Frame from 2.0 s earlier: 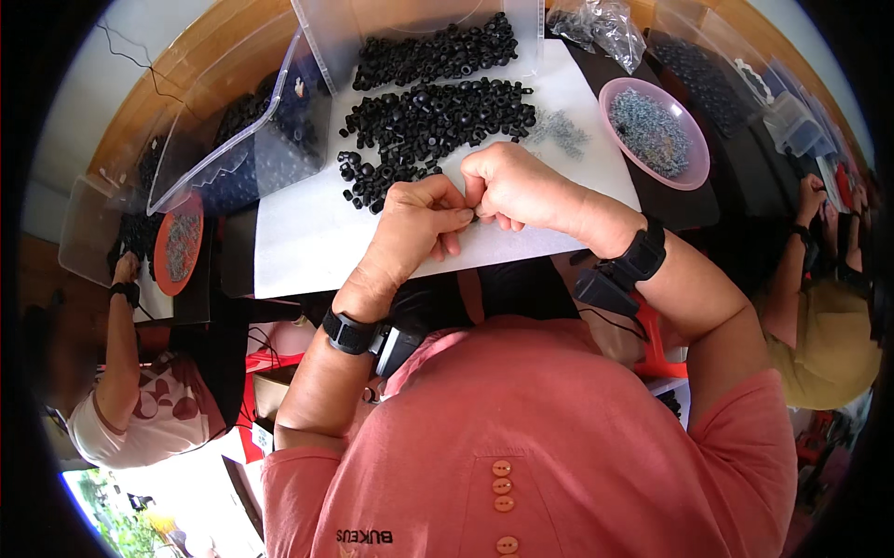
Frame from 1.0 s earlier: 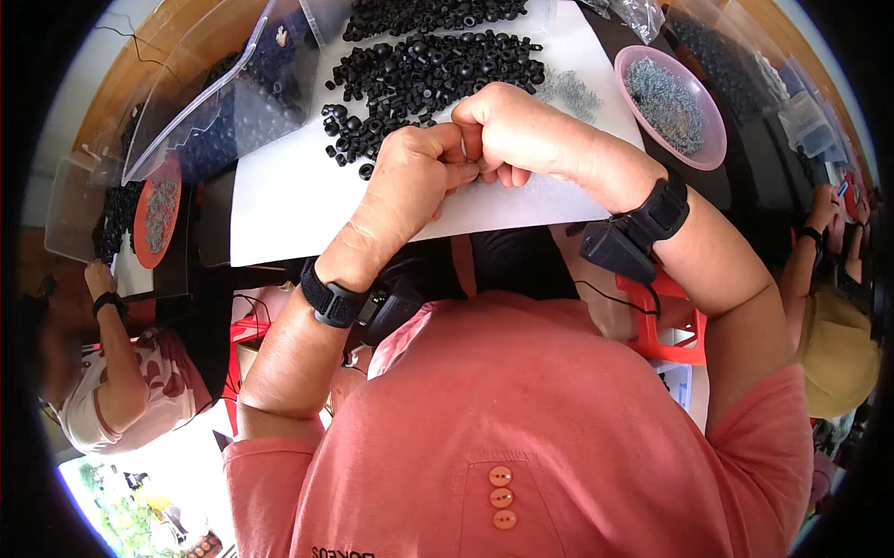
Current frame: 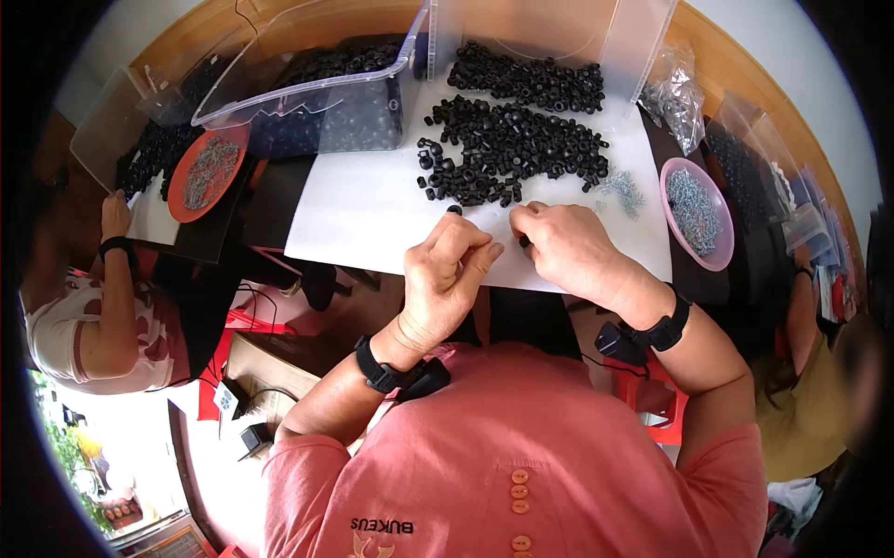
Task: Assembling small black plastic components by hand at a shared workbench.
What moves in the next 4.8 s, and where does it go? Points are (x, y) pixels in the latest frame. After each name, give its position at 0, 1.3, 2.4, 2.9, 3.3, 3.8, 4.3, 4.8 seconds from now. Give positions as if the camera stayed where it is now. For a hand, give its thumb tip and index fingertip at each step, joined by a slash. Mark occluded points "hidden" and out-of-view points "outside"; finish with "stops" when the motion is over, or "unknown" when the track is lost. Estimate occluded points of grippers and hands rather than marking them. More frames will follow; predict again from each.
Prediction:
small black plastic cap: hidden hidden (541, 254) (532, 244) (533, 246) (529, 241) (525, 243) (513, 231)
tiny metal pin: hidden hidden hidden hidden hidden (550, 220) (529, 246) hidden
left hand: (492, 247)/(483, 243) (477, 249)/(480, 230) (530, 249)/(542, 246) (529, 256)/(534, 246) (527, 255)/(532, 245) (525, 249)/(529, 241) (523, 244)/(526, 243) (510, 235)/(512, 232)
right hand: (527, 240)/(526, 227) (457, 155)/(444, 146) (553, 253)/(563, 244) (607, 202)/(602, 192) (596, 210)/(588, 206) (557, 224)/(564, 216) (537, 255)/(538, 238) (541, 198)/(531, 194)

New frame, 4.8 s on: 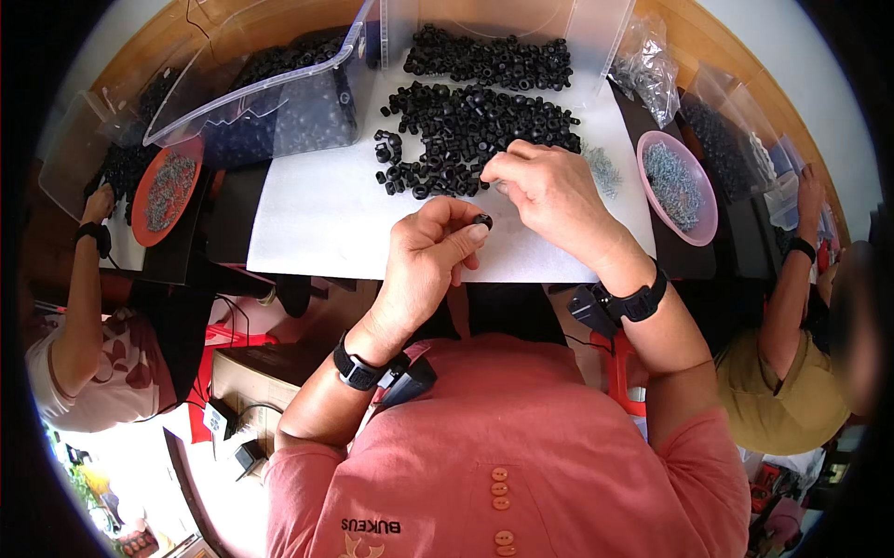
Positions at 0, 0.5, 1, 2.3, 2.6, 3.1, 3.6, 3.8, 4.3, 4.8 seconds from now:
tiny metal pin: hidden (527, 168) hidden (477, 212) stops
right hand: (512, 183)/(500, 179) (531, 172)/(530, 167) (510, 185)/(497, 179) (485, 215)/(480, 208) (488, 217)/(483, 209) (487, 221)/(482, 212) (488, 223)/(486, 211) (488, 220)/(483, 209) (484, 220)/(478, 211) (490, 213)/(481, 204)

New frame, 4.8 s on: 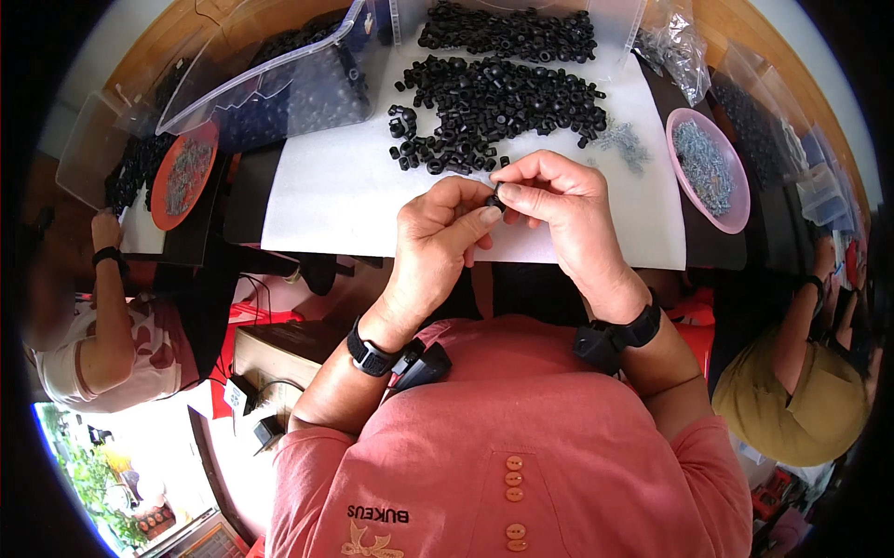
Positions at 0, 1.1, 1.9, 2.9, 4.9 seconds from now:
right hand: (507, 190)/(498, 180) (514, 199)/(511, 193) (512, 198)/(503, 189) (492, 220)/(493, 199) (507, 190)/(501, 188)

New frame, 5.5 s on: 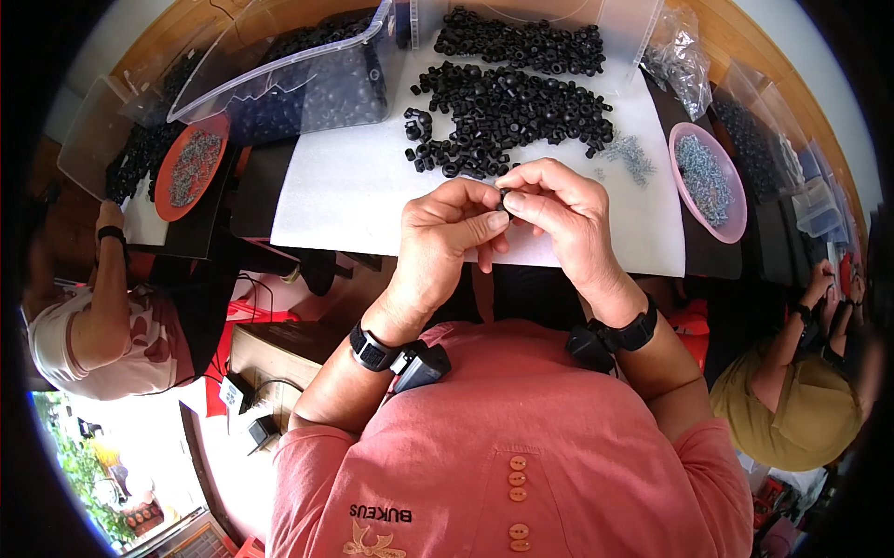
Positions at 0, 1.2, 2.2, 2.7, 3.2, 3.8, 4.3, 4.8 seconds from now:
right hand: (515, 194)/(508, 191) (520, 194)/(511, 187) (516, 195)/(517, 193) (518, 203)/(518, 196) (527, 206)/(527, 202) (525, 212)/(522, 206) (526, 207)/(530, 206) (526, 210)/(519, 201)

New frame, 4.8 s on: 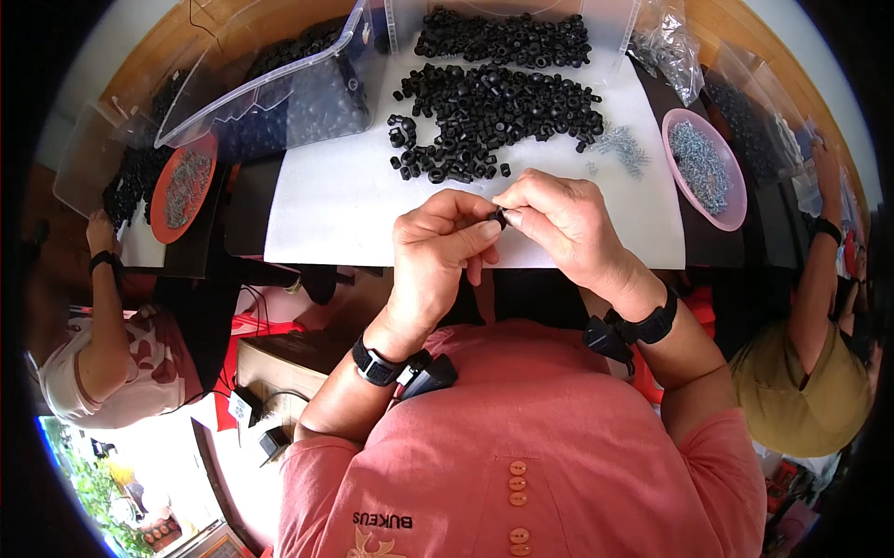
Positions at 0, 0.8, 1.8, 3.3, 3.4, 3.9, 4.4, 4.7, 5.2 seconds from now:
left hand: (493, 222)/(491, 213) (484, 214)/(489, 206) (495, 222)/(502, 222) (480, 217)/(481, 212) (483, 213)/(486, 208) (491, 198)/(490, 202) stops
right hand: (515, 212)/(507, 203) (499, 219)/(497, 198) (499, 227)/(516, 213) (492, 231)/(497, 212) (493, 224)/(503, 203) (493, 225)/(505, 204) (500, 206)/(503, 202) (501, 204)/(501, 202) (508, 199)/(499, 199)

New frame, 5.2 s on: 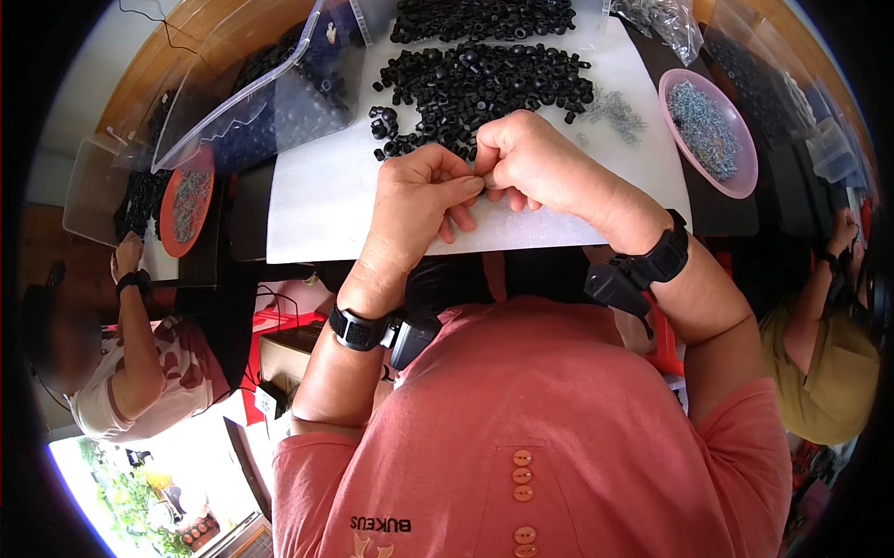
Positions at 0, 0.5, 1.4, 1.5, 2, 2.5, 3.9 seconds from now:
left hand: (477, 180)/(472, 180) (482, 188)/(472, 191) (430, 196)/(437, 206) (446, 197)/(445, 208) (466, 198)/(457, 199) (475, 200)/(464, 179) (489, 192)/(487, 187)
right hand: (496, 179)/(487, 181) (495, 169)/(485, 179) (454, 172)/(465, 160) (396, 74)/(412, 64) (446, 110)/(435, 107) (442, 118)/(435, 118) (543, 168)/(549, 158)

